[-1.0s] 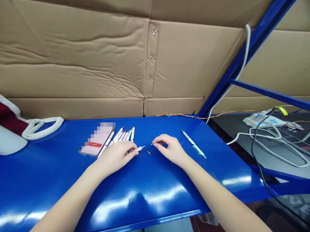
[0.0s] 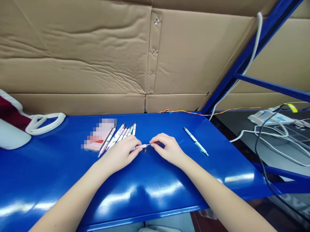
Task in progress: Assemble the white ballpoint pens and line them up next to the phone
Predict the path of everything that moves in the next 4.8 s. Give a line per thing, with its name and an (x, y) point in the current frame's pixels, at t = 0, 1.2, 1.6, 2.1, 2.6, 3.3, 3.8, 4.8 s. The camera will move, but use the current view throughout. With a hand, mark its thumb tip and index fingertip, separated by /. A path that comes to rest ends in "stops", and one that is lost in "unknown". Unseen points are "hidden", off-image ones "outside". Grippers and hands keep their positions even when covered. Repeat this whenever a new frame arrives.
pink and white ballpoint pen: (136, 148) (131, 141) (131, 142) (134, 146) (135, 147) (136, 148) (137, 149) (140, 149)
small dark metal pen tip: (146, 151) (146, 151) (147, 151) (148, 144) (147, 146) (147, 148) hidden hidden
left hand: (141, 148)/(142, 148) (136, 140)/(136, 142) (135, 142)/(137, 141) (140, 146)/(141, 146) (141, 147)/(142, 147) (140, 149)/(141, 151) (141, 148)/(142, 150) (143, 148)/(143, 151)
right hand: (154, 143)/(150, 145) (148, 152)/(144, 147) (148, 148)/(145, 149) (151, 144)/(150, 144) (151, 144)/(149, 144) (149, 143)/(149, 142) (148, 144)/(149, 149) (150, 143)/(152, 150)

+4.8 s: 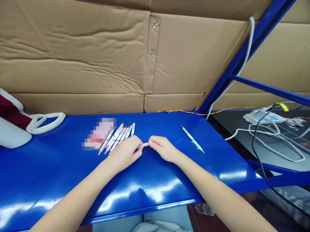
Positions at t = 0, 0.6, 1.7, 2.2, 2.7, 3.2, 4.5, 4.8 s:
pink and white ballpoint pen: (139, 146) (145, 140) (187, 143) stops
pink and white ballpoint pen: (133, 130) (133, 130) (143, 136) (144, 142) (144, 143) (143, 144) (145, 149) (143, 148)
left hand: (142, 146)/(142, 149) (143, 144)/(141, 148) (137, 143)/(133, 144) (142, 144)/(141, 143) (144, 146)/(140, 147) (143, 147)/(142, 148) (144, 151)/(141, 152) (142, 149)/(142, 151)
right hand: (148, 142)/(151, 148) (155, 132)/(155, 137) (159, 129)/(156, 128) (148, 138)/(150, 139) (149, 136)/(154, 146) (149, 138)/(153, 148) (152, 149)/(152, 153) (149, 148)/(149, 150)

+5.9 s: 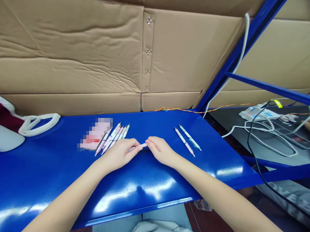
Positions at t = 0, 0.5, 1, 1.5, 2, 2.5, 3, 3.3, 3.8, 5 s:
left hand: (142, 148)/(140, 151) (141, 147)/(138, 152) (143, 145)/(137, 147) (145, 145)/(139, 155) (136, 147)/(138, 144) (137, 147)/(138, 147) (137, 143)/(137, 142) (139, 144)/(138, 145) (142, 145)/(139, 147) (139, 145)/(134, 146)
right hand: (146, 141)/(151, 149) (147, 143)/(148, 148) (144, 135)/(149, 146) (146, 139)/(152, 148) (148, 134)/(153, 147) (147, 142)/(147, 143) (146, 141)/(145, 141) (145, 139)/(149, 147) (144, 136)/(149, 146) (142, 144)/(145, 146)

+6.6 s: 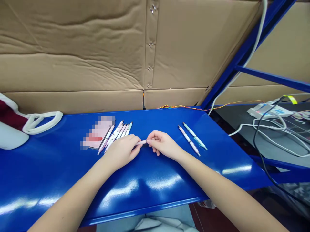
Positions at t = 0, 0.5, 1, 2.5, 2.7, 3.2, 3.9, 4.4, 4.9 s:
pink and white ballpoint pen: (140, 142) (136, 142) (137, 141) (135, 143) (136, 139) (136, 140) (136, 140) (137, 142) (133, 138)
small dark metal pen tip: (147, 141) (154, 136) (145, 142) hidden (151, 144) (151, 144) (151, 144) (151, 144) (151, 147)
tiny pen spring: hidden hidden hidden (148, 139) (154, 134) (151, 136) (150, 137) (148, 139) hidden
left hand: (141, 145)/(139, 146) (138, 142)/(137, 143) (142, 145)/(140, 143) (136, 146)/(136, 146) (137, 141)/(138, 137) (137, 141)/(137, 141) (137, 141)/(137, 142) (139, 143)/(138, 144) (134, 140)/(134, 140)
right hand: (147, 141)/(148, 141) (155, 138)/(155, 138) (147, 143)/(144, 141) (152, 138)/(151, 140) (157, 134)/(157, 134) (156, 136)/(155, 135) (155, 137)/(153, 137) (151, 140)/(151, 133) (153, 145)/(151, 146)

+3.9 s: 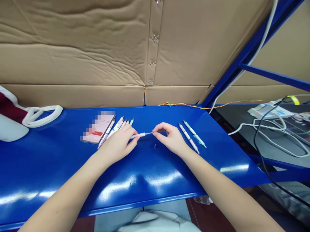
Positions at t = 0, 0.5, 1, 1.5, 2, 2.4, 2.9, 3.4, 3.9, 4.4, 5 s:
pink and white ballpoint pen: (136, 135) (137, 137) (133, 134) (136, 137) (139, 136) (141, 137) (141, 137) (141, 137) (141, 136) (146, 131) (187, 144)
small dark metal pen tip: (155, 146) (155, 146) (151, 142) (147, 136) (148, 136) (149, 136) (149, 136) hidden hidden hidden hidden
left hand: (137, 137)/(138, 138) (139, 138)/(139, 139) (135, 135)/(135, 136) (138, 138)/(137, 139) (139, 138)/(140, 137) (139, 137)/(140, 137) (139, 137)/(140, 137) (139, 138)/(139, 138) (139, 138)/(140, 133) (138, 135)/(138, 133) (129, 132)/(123, 134)
right hand: (155, 133)/(154, 133) (151, 136)/(151, 129) (153, 142)/(151, 142) (150, 138)/(150, 138) (150, 137)/(149, 137) (149, 136)/(148, 136) (148, 138)/(148, 134) (148, 138)/(148, 137) (152, 132)/(151, 136) (156, 127)/(157, 134) (175, 125)/(180, 127)

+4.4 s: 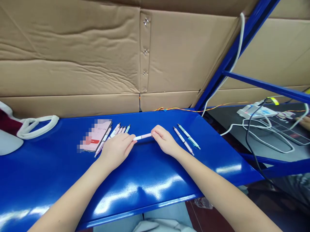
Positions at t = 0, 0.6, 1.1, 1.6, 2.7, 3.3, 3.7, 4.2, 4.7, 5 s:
pink and white ballpoint pen: (141, 137) (181, 147) (177, 144) stops
light blue and white ballpoint pen: (127, 130) (127, 130) (133, 141) (135, 143) (133, 143) (133, 145) (134, 144) (134, 144) (132, 144) (131, 142)
left hand: (134, 141)/(134, 139) (125, 138)/(120, 140) (129, 142)/(127, 142) (137, 144)/(135, 142) (135, 144)/(137, 142) (135, 147)/(136, 145) (135, 146)/(136, 145) stops
right hand: (151, 132)/(152, 138) (169, 129)/(174, 131) (149, 138)/(147, 138) (144, 142)/(142, 144) (145, 142)/(146, 145) (145, 143)/(147, 142) (145, 141)/(147, 145) (147, 142)/(147, 141) (155, 140)/(151, 139) (146, 144)/(144, 144)

